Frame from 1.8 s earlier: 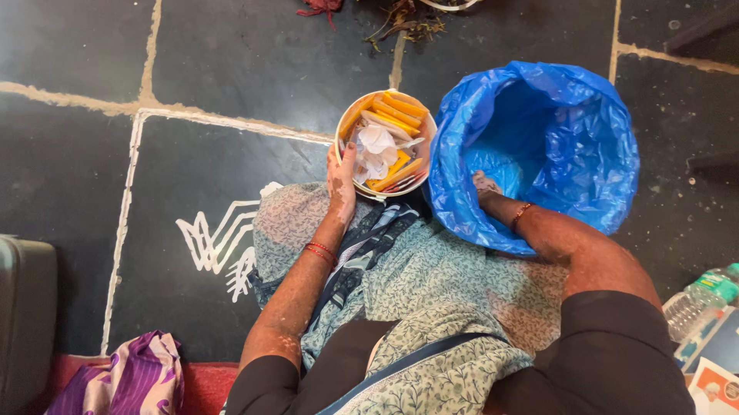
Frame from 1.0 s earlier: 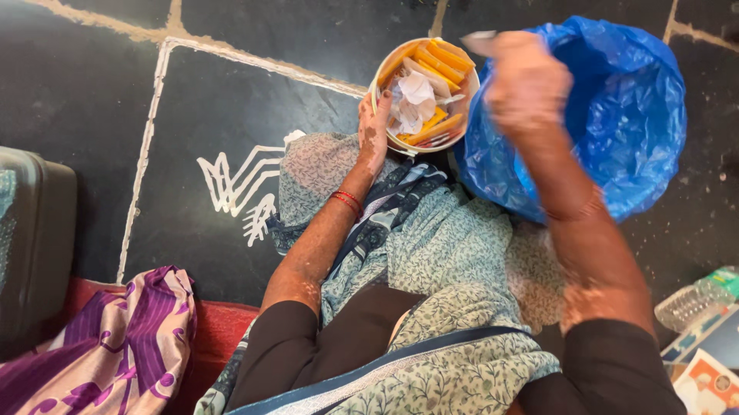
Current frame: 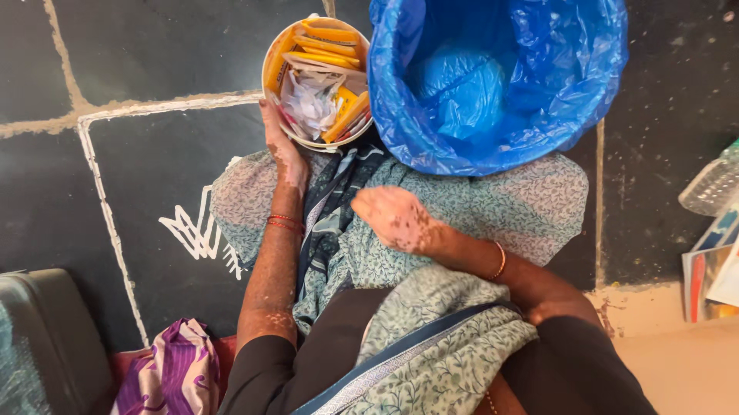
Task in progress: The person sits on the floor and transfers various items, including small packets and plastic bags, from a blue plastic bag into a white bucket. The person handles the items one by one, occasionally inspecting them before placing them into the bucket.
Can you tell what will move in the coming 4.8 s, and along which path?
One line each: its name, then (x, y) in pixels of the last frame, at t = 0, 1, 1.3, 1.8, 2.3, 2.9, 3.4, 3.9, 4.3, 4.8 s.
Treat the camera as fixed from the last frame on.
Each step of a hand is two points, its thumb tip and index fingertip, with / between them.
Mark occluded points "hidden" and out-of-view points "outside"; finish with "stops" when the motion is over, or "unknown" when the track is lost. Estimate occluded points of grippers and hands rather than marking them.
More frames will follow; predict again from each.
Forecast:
white and orange bucket: (320, 84) (299, 95) (282, 89) (304, 117) (359, 97) (460, 47) (539, 31) (533, 43) (557, 32) (542, 20)
left hand: (259, 106)/(284, 89) (257, 123)/(250, 106) (235, 125)/(225, 103) (217, 149)/(180, 97) (236, 79)/(195, 22) (339, 12)/outside (421, 3)/outside outside (469, 4)/outside outside
right hand: (372, 213)/(358, 201) (380, 188)/(377, 191) (382, 200)/(381, 198) (332, 207)/(302, 191) (440, 147)/(452, 132) (557, 74)/(538, 49) (610, 79)/(582, 45) (606, 76)/(563, 46) (614, 71)/(578, 39) (631, 58)/(586, 25)

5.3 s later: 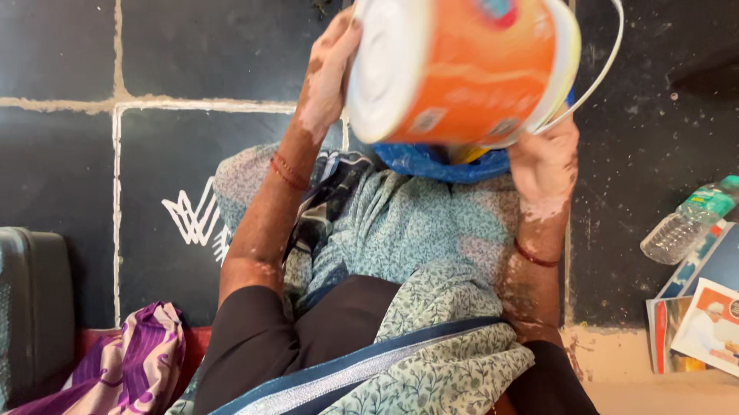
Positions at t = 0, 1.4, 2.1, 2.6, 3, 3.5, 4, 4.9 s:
white and orange bucket: (462, 69) (356, 204) (356, 195) (350, 206) (350, 203) (355, 205) (347, 196) (351, 205)
red and white Mercury packet: hidden (381, 208) (335, 237) (335, 237) (335, 237) (365, 233) (385, 187) (467, 125)
translucent plastic bag with green print: hidden hidden (505, 64) (462, 74) stops
left hand: (354, 25)/(370, 16) (348, 145)/(372, 142) (342, 143)/(369, 144) (342, 146)/(367, 146) (341, 145)/(366, 146) (348, 143)/(372, 147) (331, 154)/(354, 144) (337, 149)/(364, 149)
right hand: (522, 130)/(533, 85) (333, 228)/(326, 210) (487, 112)/(492, 59) (440, 304)/(422, 253) (368, 251)/(347, 208) (350, 235)/(339, 215) (412, 200)/(381, 181) (339, 211)/(336, 204)

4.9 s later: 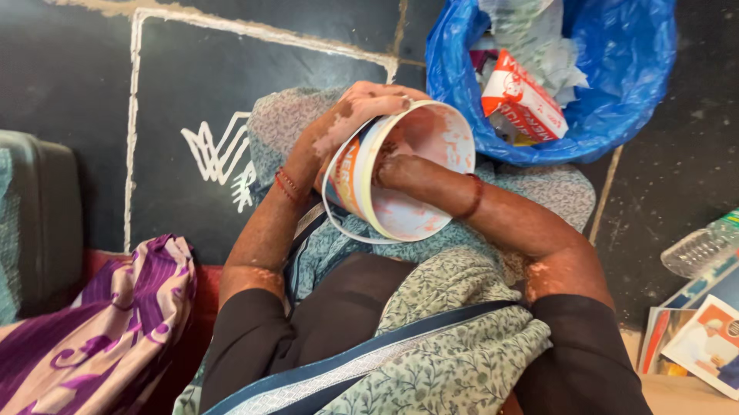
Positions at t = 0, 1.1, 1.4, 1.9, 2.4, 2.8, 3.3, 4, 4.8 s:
white and orange bucket: (406, 171) (412, 164) (415, 162) (419, 161) (406, 112) outside outside stops
red and white Mercury packet: (522, 99) (522, 99) (522, 99) (522, 99) (522, 99) (522, 99) (522, 99) (513, 95) (576, 112)
small white plastic bag: hidden (567, 80) (559, 116) (591, 115) (627, 112) (615, 112) (551, 141) stops
left hand: (403, 105)/(429, 109) (405, 100)/(432, 102) (410, 97)/(433, 100) (409, 117)/(427, 106) (364, 53)/(362, 36) (314, 2)/outside (363, 53)/(340, 30) (467, 103)/(438, 67) (483, 108)/(457, 91)
right hand: (370, 176)/(367, 168) (589, 94)/(588, 66) (577, 117)/(575, 108) (604, 121)/(608, 98) (618, 124)/(639, 86) (594, 129)/(624, 75) (625, 123)/(673, 99) (505, 118)/(533, 71) (559, 101)/(646, 81)

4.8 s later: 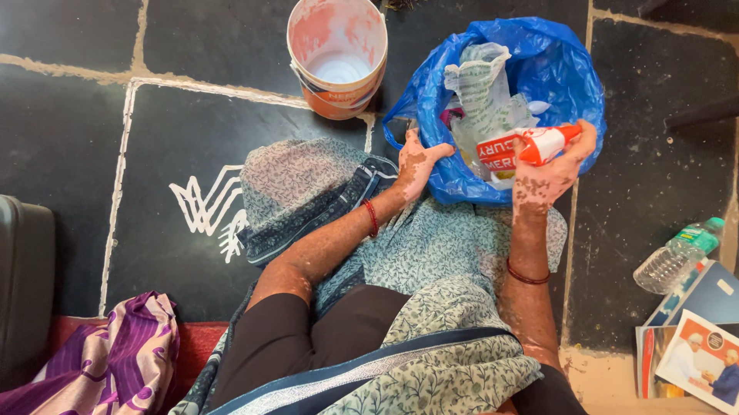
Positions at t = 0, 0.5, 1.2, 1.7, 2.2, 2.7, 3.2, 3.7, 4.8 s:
white and orange bucket: (337, 55) (337, 55) (339, 56) (336, 72) (340, 73) (339, 71) (342, 72) (343, 76) (341, 78)
red and white Mercury packet: (529, 148) (522, 158) (537, 148) (545, 137) (542, 141) (542, 140) (556, 131) (562, 131) (573, 130)
left hand: (452, 148)/(428, 134) (397, 127)/(373, 101) (350, 93)/(340, 92) (354, 116)/(340, 113) (359, 118)/(349, 111) (330, 85)/(311, 72) (297, 72)/(294, 64) (302, 82)/(294, 76) (303, 83)/(294, 80)
right hand: (515, 140)/(579, 121) (524, 150)/(577, 126) (550, 148)/(568, 124) (557, 147)/(570, 125) (559, 144)/(573, 128) (558, 139)/(579, 128) (580, 138)/(608, 118) (581, 138)/(606, 123) (587, 141)/(606, 130)

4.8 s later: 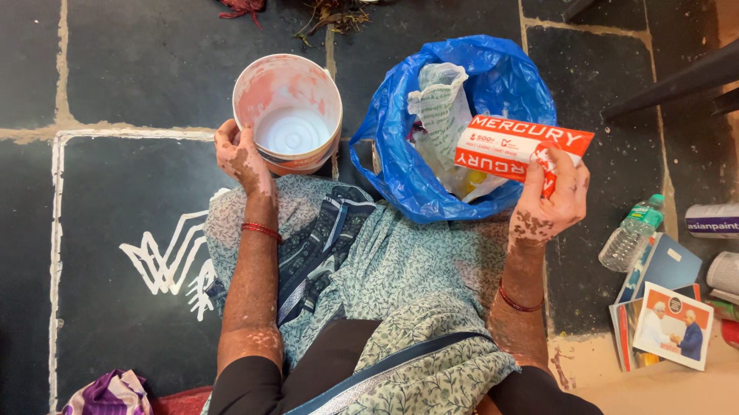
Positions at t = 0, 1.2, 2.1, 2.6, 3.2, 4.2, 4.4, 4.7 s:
red and white Mercury packet: (522, 151) (517, 150) (513, 150) (511, 150) (521, 143) (530, 139) (531, 146) (474, 121)
left hand: (248, 124)/(238, 121) (236, 124)/(238, 123) (238, 126)/(239, 121) (239, 124)/(239, 121) (234, 124)/(228, 120) (246, 123)/(218, 117) (241, 125)/(218, 119) (231, 119)/(222, 115)
right hand: (535, 159)/(551, 149) (530, 160)/(541, 148) (526, 163)/(535, 149) (525, 160)/(537, 146) (537, 158)/(588, 138) (551, 164)/(594, 144) (557, 165)/(598, 140) (512, 138)/(551, 110)

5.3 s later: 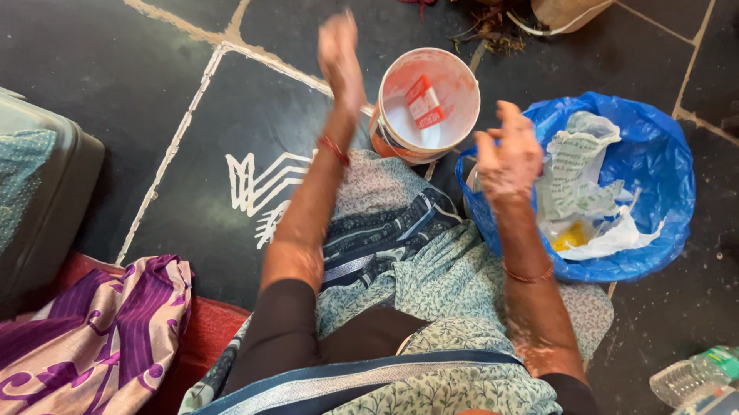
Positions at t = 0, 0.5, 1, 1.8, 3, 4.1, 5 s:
translucent plastic bag with green print: (576, 171) (576, 171) (587, 169) (641, 114) (418, 97) (425, 94) (425, 94)
left hand: (345, 26)/(345, 24) (334, 18)/(342, 19) (366, 81)/(370, 88) (381, 79)/(382, 82) (380, 80)/(390, 82) (386, 69)/(367, 70) (407, 86)/(391, 74)
right hand: (481, 134)/(503, 104) (566, 205)/(614, 173) (597, 217)/(620, 208) (698, 164)/(732, 142) (417, 122)/(413, 95) (549, 226)/(550, 230) (557, 233)/(553, 238)

